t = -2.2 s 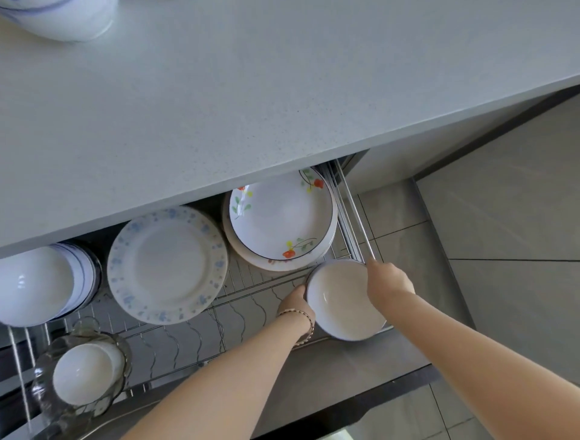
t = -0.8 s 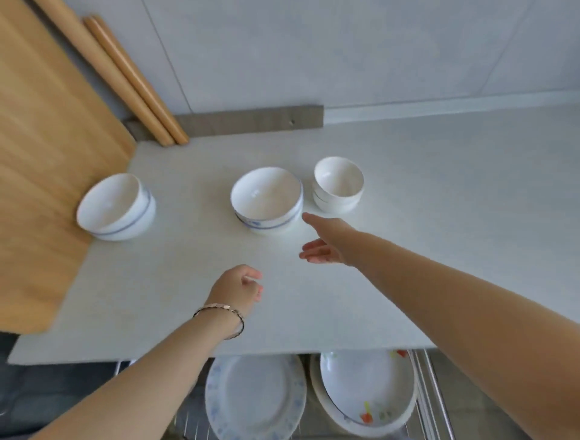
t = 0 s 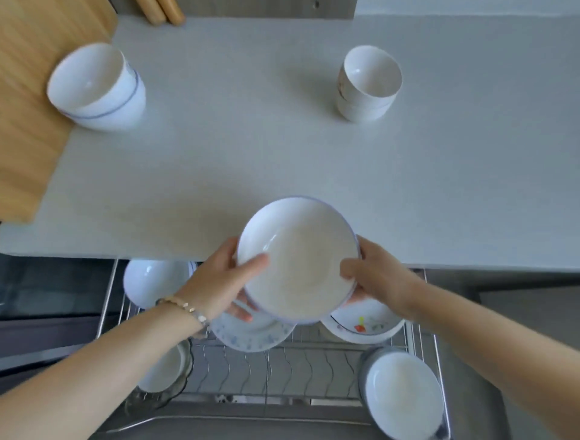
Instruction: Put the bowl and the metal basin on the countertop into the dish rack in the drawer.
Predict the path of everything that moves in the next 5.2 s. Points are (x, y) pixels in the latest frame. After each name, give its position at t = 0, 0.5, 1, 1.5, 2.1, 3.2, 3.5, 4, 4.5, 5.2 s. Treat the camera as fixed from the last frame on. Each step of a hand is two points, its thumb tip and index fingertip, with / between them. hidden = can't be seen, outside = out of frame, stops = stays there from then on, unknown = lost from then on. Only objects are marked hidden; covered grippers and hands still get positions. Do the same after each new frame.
stacked blue-rimmed white bowls: (298, 259) (306, 388) (311, 372) (287, 394) (287, 394) (287, 394) (287, 394) hidden hidden hidden
stacked white bowls with blue stripe: (96, 86) (96, 86) (96, 86) (96, 86) (96, 86) (203, 270) (272, 346) (312, 375) (311, 374) (313, 380)
left hand: (273, 252)/(264, 238) (268, 384)/(279, 361) (284, 375)/(283, 360) (215, 341)/(224, 341) (47, 215)/(74, 211) (155, 259)/(165, 258) (231, 340)/(239, 325) (277, 371)/(282, 356) (275, 373)/(282, 354) (290, 264)/(300, 266)
right hand: (343, 273)/(324, 249) (341, 395)/(330, 368) (338, 380)/(341, 359) (296, 346)/(295, 330) (69, 93)/(112, 117) (236, 289)/(231, 267) (311, 345)/(309, 343) (347, 385)/(345, 366) (346, 383)/(344, 364) (356, 285)/(347, 276)

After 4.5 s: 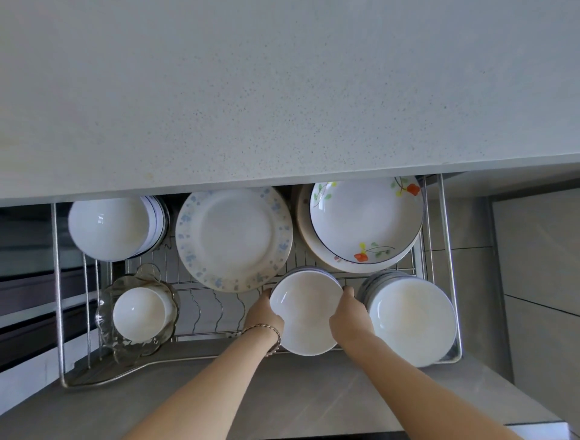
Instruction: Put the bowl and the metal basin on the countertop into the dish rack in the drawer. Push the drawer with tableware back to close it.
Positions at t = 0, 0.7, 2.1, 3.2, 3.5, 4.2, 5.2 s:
stacked small white patterned bowls: outside outside (174, 299) (218, 323) (215, 328) stops
left hand: (268, 313)/(275, 292) (258, 187)/(274, 189) (127, 287)/(145, 252) (127, 341)/(144, 332) (120, 342)/(142, 333) (191, 319)/(193, 316) outside
right hand: (347, 316)/(346, 295) (354, 207)/(342, 196) (205, 295)/(194, 260) (228, 327)/(243, 318) (236, 348)/(228, 351) (254, 338)/(255, 330) outside

